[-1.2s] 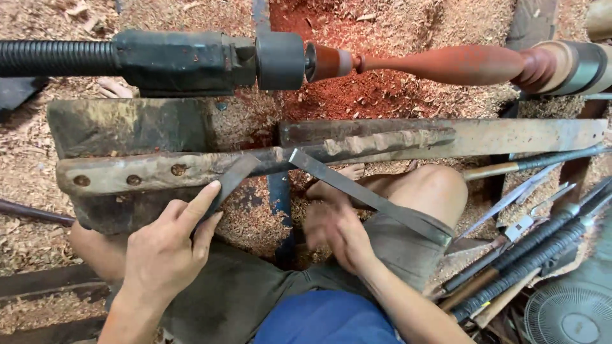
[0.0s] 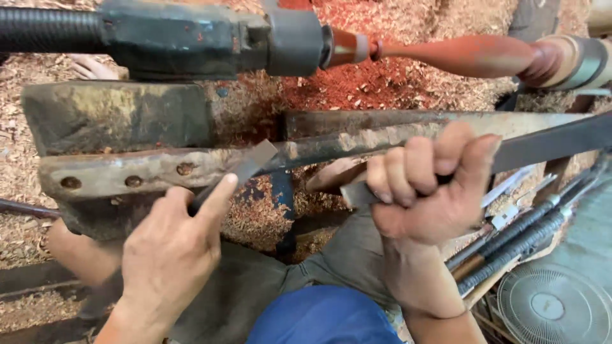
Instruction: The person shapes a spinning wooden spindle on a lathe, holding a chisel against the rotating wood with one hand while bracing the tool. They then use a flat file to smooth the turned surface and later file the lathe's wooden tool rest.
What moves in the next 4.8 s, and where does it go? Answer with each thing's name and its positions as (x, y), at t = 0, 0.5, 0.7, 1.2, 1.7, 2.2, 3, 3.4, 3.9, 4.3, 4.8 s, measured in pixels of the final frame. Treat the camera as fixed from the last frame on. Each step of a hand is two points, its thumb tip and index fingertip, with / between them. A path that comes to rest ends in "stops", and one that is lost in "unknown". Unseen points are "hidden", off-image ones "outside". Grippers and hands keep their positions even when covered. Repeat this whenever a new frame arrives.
wide flat steel chisel: (212, 194) (233, 181) (251, 176) (259, 161) (259, 155) (256, 151) (247, 144) (251, 174) (261, 176) (270, 168) (278, 160)
long dark flat steel blade: (521, 153) (466, 129) (439, 87) (418, 73) (401, 55) (390, 45) (365, 12) (447, 165) (398, 171) (404, 158) (543, 139)
left hand: (214, 211)/(226, 171) (232, 202)/(231, 157) (234, 206)/(241, 161) (229, 202)/(249, 147) (228, 198)/(245, 144) (225, 193)/(243, 138) (213, 187)/(236, 134) (239, 200)/(242, 161) (244, 213)/(245, 172) (252, 204)/(257, 158) (262, 195)/(268, 150)
right hand: (507, 147)/(453, 171) (383, 133)/(356, 159) (352, 107)/(335, 140) (366, 74)/(342, 118) (357, 61)/(336, 107) (334, 57)/(326, 100) (298, 44)/(298, 59) (467, 204)/(473, 196) (372, 218)/(382, 195) (378, 149)/(350, 148) (513, 144)/(471, 142)

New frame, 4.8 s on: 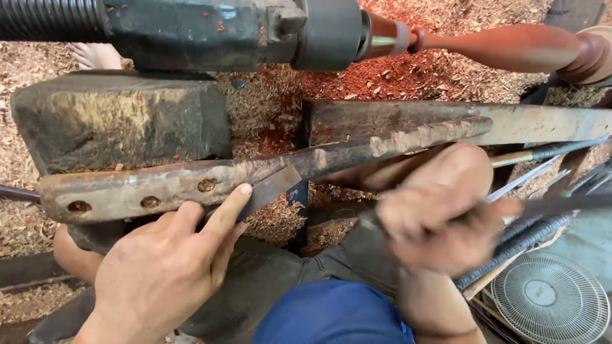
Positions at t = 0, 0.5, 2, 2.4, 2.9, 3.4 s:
wide flat steel chisel: (254, 196) (267, 200) (268, 185) (268, 181) (270, 195) (195, 226)
long dark flat steel blade: (540, 206) (483, 118) (458, 76) (456, 71) (397, 50) outside
left hand: (236, 233)/(243, 187) (241, 237)/(252, 190) (229, 226)/(254, 176) (229, 221)/(257, 171) (232, 235)/(261, 181) (188, 253)/(170, 220)
right hand: (506, 208)/(460, 201) (387, 126)/(360, 171) (356, 90)/(344, 142) (347, 85)/(335, 136) (324, 67)/(320, 114) outside

